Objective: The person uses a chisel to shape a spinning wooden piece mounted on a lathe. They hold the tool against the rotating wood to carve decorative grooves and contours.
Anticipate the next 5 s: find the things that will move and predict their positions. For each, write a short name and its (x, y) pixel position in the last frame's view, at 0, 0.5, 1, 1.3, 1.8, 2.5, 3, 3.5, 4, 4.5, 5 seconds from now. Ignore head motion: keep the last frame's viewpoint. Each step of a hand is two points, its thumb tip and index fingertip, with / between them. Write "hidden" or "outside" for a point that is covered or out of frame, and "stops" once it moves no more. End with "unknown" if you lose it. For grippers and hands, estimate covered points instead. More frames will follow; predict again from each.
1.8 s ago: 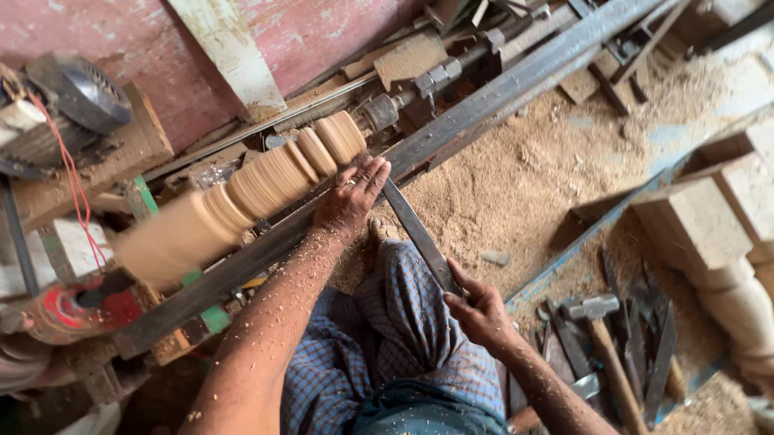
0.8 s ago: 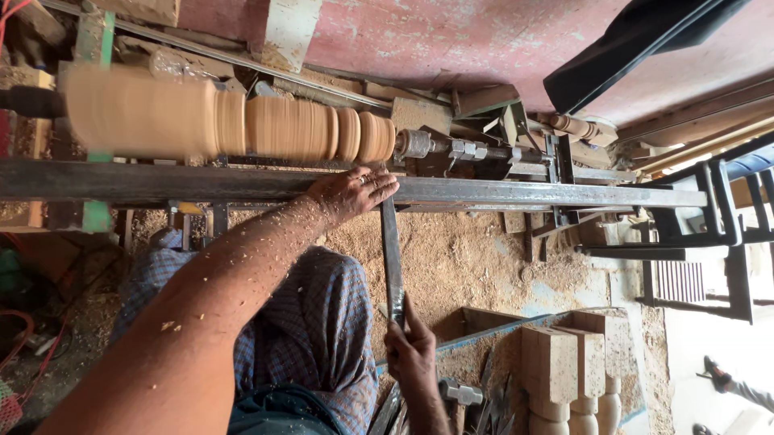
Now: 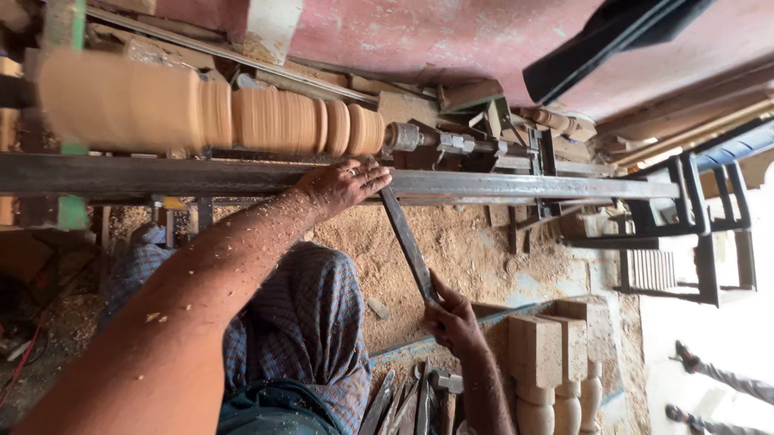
long flat steel chisel: (405, 238) (382, 242) (411, 235) (395, 240) (386, 242) (386, 246) (399, 238) (405, 237) (372, 249) (397, 243) (382, 248)
right hand: (429, 302)/(428, 273) (378, 320)/(392, 290) (442, 293)/(440, 264) (411, 312)/(415, 282) (390, 316)/(399, 284) (387, 320)/(396, 289) (419, 305)/(419, 274) (431, 298)/(429, 269) (364, 321)/(379, 292) (424, 305)/(419, 276) (387, 318)/(391, 289)

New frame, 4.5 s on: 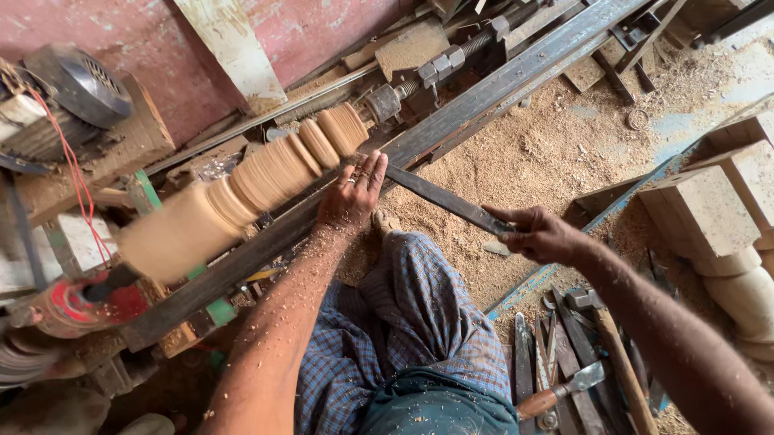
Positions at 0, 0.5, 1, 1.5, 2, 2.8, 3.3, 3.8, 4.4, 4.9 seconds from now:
long flat steel chisel: (440, 198) (428, 213) (405, 220) (441, 195) (422, 213) (448, 181) (439, 194) (424, 208) (442, 184) (427, 203)
left hand: (369, 176)/(384, 154) (359, 176)/(382, 151) (359, 173)/(382, 148) (371, 174)/(382, 151) (368, 174)/(388, 146) (388, 166)/(394, 139) (383, 171)/(395, 140) (375, 168)/(401, 139) (375, 170)/(386, 142) (368, 175)/(383, 144)
right hand: (503, 239)/(484, 213) (474, 271)/(464, 240) (434, 288)/(439, 252) (502, 240)/(487, 212) (457, 282)/(459, 247) (520, 221)/(502, 192) (497, 255)/(488, 222) (451, 286)/(459, 249) (507, 223)/(487, 200) (473, 266)/(469, 232)

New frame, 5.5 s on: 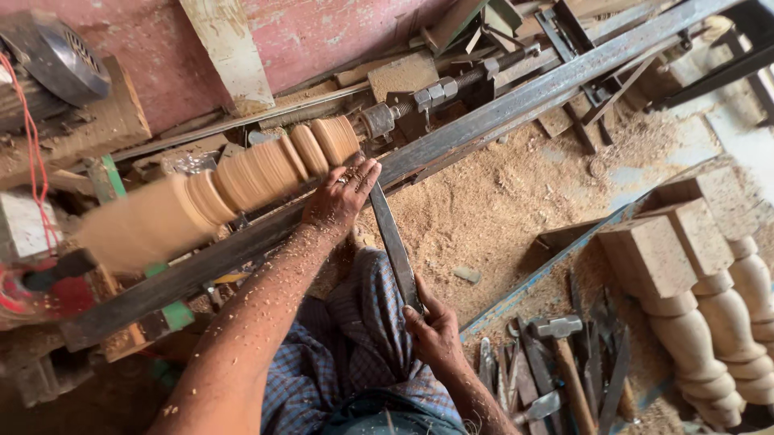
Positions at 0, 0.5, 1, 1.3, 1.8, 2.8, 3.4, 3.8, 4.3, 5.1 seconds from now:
long flat steel chisel: (392, 240) (407, 228) (416, 200) (408, 210) (382, 238) (383, 255) (366, 260) (366, 256) (355, 265) (353, 262)
left hand: (348, 187)/(378, 161) (346, 194)/(371, 163) (339, 192)/(357, 163) (339, 185)/(358, 161) (333, 191)/(354, 162) (333, 214)/(353, 202) (326, 205)/(346, 187) stops
right hand: (404, 310)/(414, 276) (448, 291)/(440, 263) (480, 239)/(458, 215) (466, 260)/(452, 236) (411, 309)/(413, 274) (417, 320)/(418, 284) (388, 330)/(396, 293) (393, 336)/(398, 298) (372, 343)/(382, 309) (366, 342)/(378, 306)

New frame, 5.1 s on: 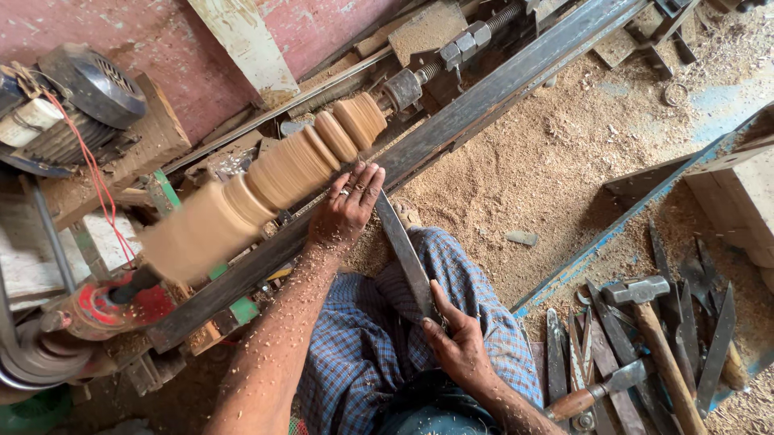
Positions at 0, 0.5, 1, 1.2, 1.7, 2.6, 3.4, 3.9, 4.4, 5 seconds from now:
long flat steel chisel: (402, 244) (403, 243) (405, 231) (412, 229) (423, 225) (451, 195) (442, 207) (424, 218) (420, 222) (406, 224)
left hand: (365, 193)/(379, 167) (365, 189)/(380, 165) (363, 190)/(378, 163) (365, 188)/(385, 166) (365, 184)/(380, 156) (374, 176)/(399, 153) (385, 180)/(388, 158) (379, 178)/(383, 157) (383, 177)/(384, 160) (378, 174)/(379, 155)
right hand: (425, 323)/(433, 285) (427, 319)/(434, 281) (436, 307)/(439, 271) (449, 302)/(451, 265) (459, 288)/(456, 250) (512, 246)/(503, 208) (499, 264)/(491, 227) (464, 288)/(469, 247) (460, 293)/(466, 253) (439, 303)/(448, 264)

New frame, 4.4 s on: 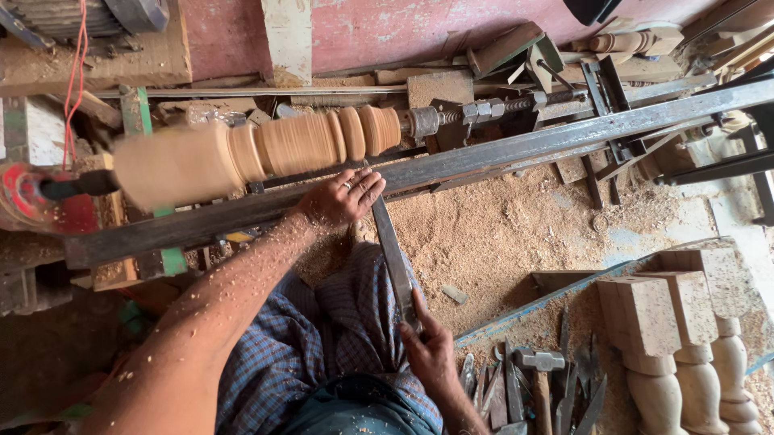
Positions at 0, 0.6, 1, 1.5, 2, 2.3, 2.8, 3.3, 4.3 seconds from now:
long flat steel chisel: (391, 248) (378, 245) (404, 242) (415, 232) (388, 243) (383, 245) (357, 255) (345, 260) (321, 260)
left hand: (374, 195)/(380, 181) (370, 191)/(380, 175) (373, 188)/(382, 175) (367, 185)/(377, 169) (353, 184)/(374, 176) (351, 195)/(370, 183) (343, 203)/(361, 184) (341, 199)/(358, 182) (337, 195)/(352, 184)
right hand: (402, 326)/(418, 292) (380, 329)/(399, 296) (429, 311)/(434, 278) (451, 291)/(446, 258) (407, 306)/(414, 275) (394, 316)/(407, 280) (359, 332)/(376, 296) (330, 333)/(355, 299) (285, 334)/(323, 299)

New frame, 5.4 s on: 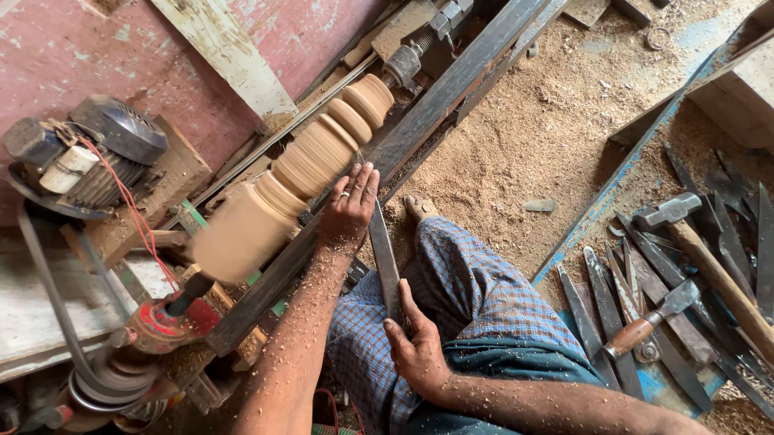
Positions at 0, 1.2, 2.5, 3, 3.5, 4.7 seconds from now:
long flat steel chisel: (383, 249) (389, 237) (439, 214) (456, 173) (450, 192) (410, 227)
left hand: (370, 190)/(373, 168) (361, 198)/(372, 162) (394, 195)/(407, 171) (381, 185)/(401, 161) (390, 184)/(401, 158) (369, 212)/(368, 186)
right hand: (385, 326)/(402, 282) (403, 310)/(412, 268) (486, 277)/(481, 235) (534, 199)/(508, 170) (514, 239)/(496, 209) (462, 279)/(453, 238)

